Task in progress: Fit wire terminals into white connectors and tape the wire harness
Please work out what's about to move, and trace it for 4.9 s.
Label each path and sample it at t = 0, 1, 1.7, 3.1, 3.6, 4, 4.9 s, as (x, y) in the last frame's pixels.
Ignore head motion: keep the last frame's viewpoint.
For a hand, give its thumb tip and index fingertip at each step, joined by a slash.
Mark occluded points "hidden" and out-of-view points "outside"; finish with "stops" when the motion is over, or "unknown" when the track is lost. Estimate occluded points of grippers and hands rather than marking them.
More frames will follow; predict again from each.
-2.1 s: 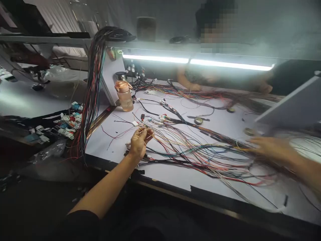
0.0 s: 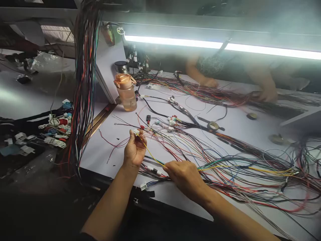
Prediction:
white connector with yellow wire: (137, 133) (129, 144) (126, 143) (132, 140) (143, 138) (148, 145) (149, 150)
left hand: (149, 136)/(156, 134) (141, 141)/(148, 142) (139, 143)/(147, 142) (141, 141)/(150, 142) (151, 138)/(159, 142) (156, 146)/(163, 147) (159, 152)/(165, 152)
right hand: (185, 171)/(188, 178) (197, 178)/(191, 165) (185, 151)/(185, 152) (195, 156)/(195, 157) (213, 156)/(214, 159) (213, 181)/(213, 173) (208, 176)/(208, 179)

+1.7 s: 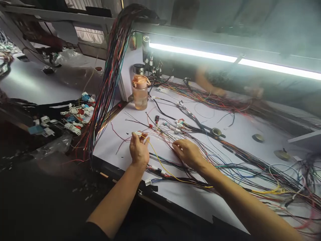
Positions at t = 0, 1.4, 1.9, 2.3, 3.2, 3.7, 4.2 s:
white connector with yellow wire: (140, 135) (146, 132) (156, 132) (161, 138) (161, 143) (162, 143) (172, 147)
left hand: (151, 136)/(158, 137) (153, 134)/(160, 136) (162, 133)/(169, 137) (168, 140)/(172, 143) (170, 146)/(174, 148) (174, 147)/(177, 149) (188, 150)/(192, 153)
right hand: (193, 150)/(191, 151) (201, 156)/(200, 157) (218, 159)/(219, 162) (217, 182)/(217, 174) (212, 176)/(212, 179) (211, 174)/(206, 172) (195, 156)/(194, 158)

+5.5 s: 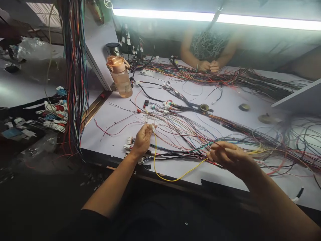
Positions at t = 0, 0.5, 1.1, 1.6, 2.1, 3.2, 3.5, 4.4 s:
white connector with yellow wire: (152, 127) (145, 125) (136, 124) (135, 125) (137, 125) (140, 121) (143, 113) (145, 113)
thin red wire: (213, 154) (228, 123) (220, 138) (183, 162) (185, 162) (189, 153) (197, 131) (185, 133)
left hand: (171, 129)/(175, 129) (159, 126)/(167, 128) (151, 125)/(157, 126) (149, 125)/(158, 124) (151, 125)/(160, 124) (154, 124)/(158, 124) (157, 115)/(163, 116) (156, 116)/(162, 116)
right hand: (239, 145)/(230, 153) (249, 110)/(236, 119) (194, 96)/(196, 109) (175, 131)/(178, 140) (174, 129)/(174, 132) (212, 124)/(212, 128) (201, 117)/(200, 123) (174, 115)/(176, 121)

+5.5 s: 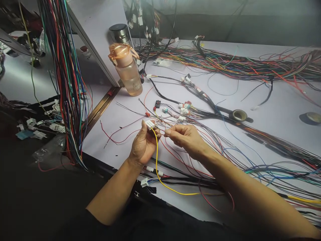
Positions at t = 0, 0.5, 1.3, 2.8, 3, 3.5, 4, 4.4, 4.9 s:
white connector with yellow wire: (150, 125) (150, 125) (157, 125) (161, 126) (150, 122) (156, 123) stops
left hand: (162, 123)/(170, 127) (162, 124)/(170, 126) (170, 126)/(176, 129) (171, 128)/(177, 130) (160, 122)/(168, 125) (166, 126)/(176, 126) (167, 126)/(176, 126) (167, 127)/(176, 126) (168, 127)/(174, 123)
right hand: (183, 134)/(187, 143) (184, 137)/(185, 143) (187, 135)/(187, 142) (187, 136)/(184, 140) (188, 138)/(187, 143) (187, 134)/(190, 145) (190, 134)/(190, 142) (189, 135)/(188, 140) (189, 138)/(186, 142)

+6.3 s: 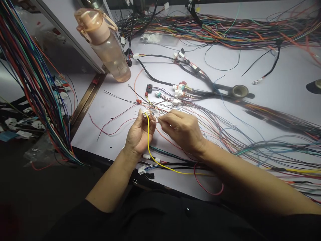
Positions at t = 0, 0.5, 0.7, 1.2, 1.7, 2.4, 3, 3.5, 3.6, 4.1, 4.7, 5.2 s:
white connector with yellow wire: (146, 113) (146, 113) (147, 112) (147, 113) (153, 114) (153, 114) (152, 114) (153, 115) (154, 116) (150, 115) (135, 114) (131, 117)
thin red wire: (197, 179) (197, 178) (197, 178) (196, 178) (197, 178) (197, 179) (197, 178) (196, 179) (196, 179) (196, 179) (193, 185) (187, 191)
left hand: (158, 116)/(164, 114) (159, 116)/(165, 112) (159, 116)/(166, 113) (160, 114)/(167, 115) (166, 115)/(171, 116) (167, 116)/(171, 116) (167, 116)/(170, 117) (169, 118)/(172, 117) (169, 118)/(172, 118) (167, 116)/(171, 118) (153, 114)/(161, 116) (150, 118)/(159, 117)
right hand: (182, 123)/(181, 129) (180, 123)/(180, 127) (180, 123)/(180, 127) (180, 123)/(180, 128) (182, 122)/(182, 126) (182, 123)/(181, 125) (180, 122)/(178, 123) (182, 123)/(178, 126) (181, 124)/(178, 126) (182, 124)/(179, 127) (176, 128)/(174, 128) (169, 123)/(170, 127)

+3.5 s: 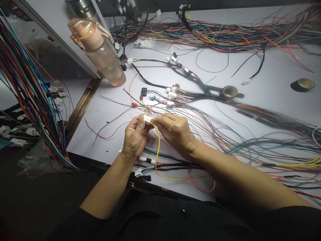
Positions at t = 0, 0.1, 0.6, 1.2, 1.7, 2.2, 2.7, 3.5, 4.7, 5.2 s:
white connector with yellow wire: (147, 119) (148, 120) (144, 119) (129, 119) (125, 122) (125, 122) (73, 126) (51, 163) (82, 145) (89, 143)
thin red wire: (191, 179) (191, 179) (191, 180) (187, 186) (181, 192) (182, 193) (182, 195) (158, 162) (160, 167) (162, 163)
left hand: (162, 121)/(166, 120) (163, 121)/(166, 121) (161, 119)/(165, 121) (147, 118)/(155, 119) (143, 122)/(152, 120) (146, 121)/(154, 122) (119, 125)/(137, 130) (91, 135)/(105, 141) (120, 139)/(134, 142) (129, 144)/(142, 143)
right hand: (176, 126)/(173, 128) (175, 126)/(173, 128) (176, 127)/(173, 130) (169, 131)/(168, 130) (163, 126)/(164, 130) (164, 133)/(167, 137) (142, 140)/(147, 143) (249, 174)/(240, 164) (223, 167)/(223, 169) (227, 165)/(225, 164)

